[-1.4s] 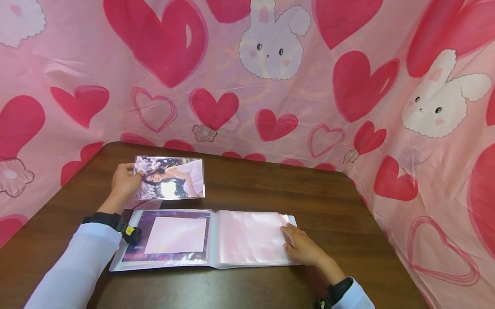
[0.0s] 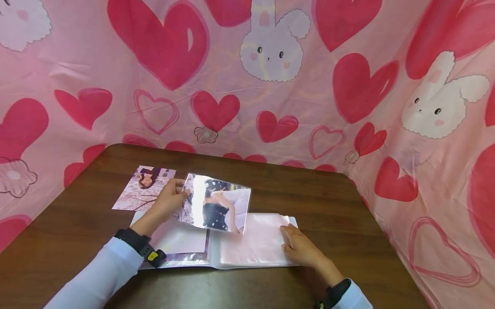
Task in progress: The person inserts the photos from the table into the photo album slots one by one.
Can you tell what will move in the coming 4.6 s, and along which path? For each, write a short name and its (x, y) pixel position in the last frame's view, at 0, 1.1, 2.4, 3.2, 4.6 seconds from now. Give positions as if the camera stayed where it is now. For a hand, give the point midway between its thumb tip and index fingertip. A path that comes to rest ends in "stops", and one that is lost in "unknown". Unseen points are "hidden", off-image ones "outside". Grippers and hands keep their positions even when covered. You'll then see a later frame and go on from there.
photo of woman in white dress: (216, 204) (229, 214) (245, 215) (254, 219) (244, 234)
left hand: (182, 187) (195, 195) (199, 222) (189, 243) unknown
right hand: (280, 240) (258, 229) (269, 228) (279, 230) (270, 239)

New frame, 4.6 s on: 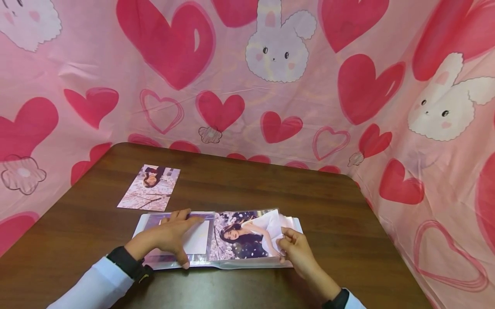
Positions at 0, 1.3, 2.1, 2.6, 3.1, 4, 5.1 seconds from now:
photo of woman in white dress: (247, 234) (241, 236) (226, 238) (223, 237) (219, 237) (208, 238) (197, 238)
right hand: (274, 239) (271, 234) (259, 237) (255, 237) (250, 237) (240, 239) (229, 240)

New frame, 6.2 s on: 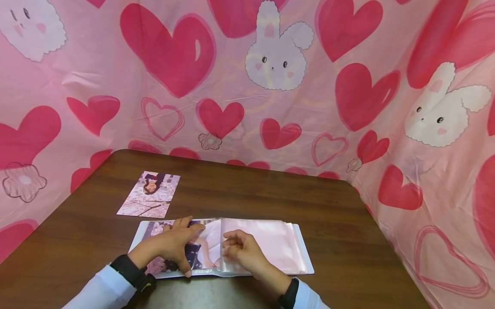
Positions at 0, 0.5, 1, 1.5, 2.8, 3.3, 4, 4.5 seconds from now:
left hand: (195, 252) (195, 252) (195, 253) (191, 254) (188, 257) (193, 255) (182, 213) (147, 201)
right hand: (220, 246) (216, 249) (215, 249) (233, 238) (255, 252) stops

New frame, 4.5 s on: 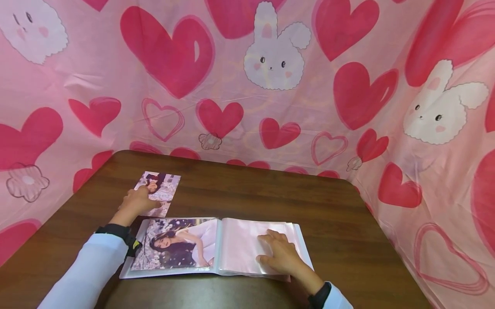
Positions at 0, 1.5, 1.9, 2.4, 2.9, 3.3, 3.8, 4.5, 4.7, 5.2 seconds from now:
photo of woman in dark top with cherry blossoms: (152, 194) (151, 195) (153, 193) (154, 191) (154, 179) (158, 180) (173, 191) (182, 206) (183, 205) (185, 212)
left hand: (148, 201) (125, 204) (122, 196) (124, 194) (126, 179) (130, 180) (145, 186) (157, 196) (158, 195) (161, 200)

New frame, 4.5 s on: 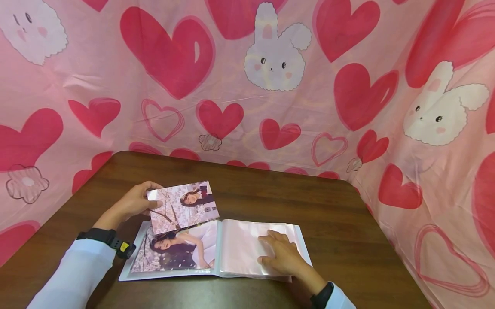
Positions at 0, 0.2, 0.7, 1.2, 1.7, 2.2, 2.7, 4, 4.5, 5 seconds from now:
photo of woman in dark top with cherry blossoms: (183, 207) (183, 206) (185, 214) (186, 215) (189, 216) (190, 222) (190, 230) (192, 240) (196, 241) (201, 242)
left hand: (157, 197) (158, 196) (161, 202) (163, 203) (166, 203) (168, 208) (168, 215) (173, 223) (176, 224) (181, 224)

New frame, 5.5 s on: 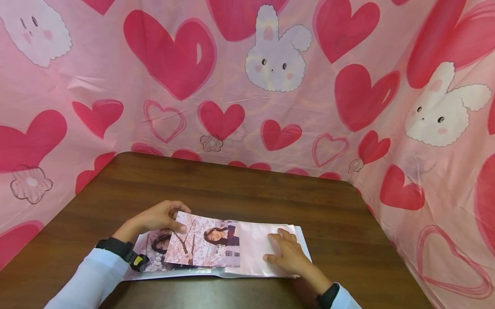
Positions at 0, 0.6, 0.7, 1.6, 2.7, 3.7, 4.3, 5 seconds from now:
photo of woman in dark top with cherry blossoms: (205, 241) (208, 242) (208, 242) (222, 244) (239, 247) (251, 249) (259, 249) (263, 249)
left hand: (183, 223) (186, 219) (187, 219) (196, 221) (208, 228) (219, 228) (226, 231) (228, 233)

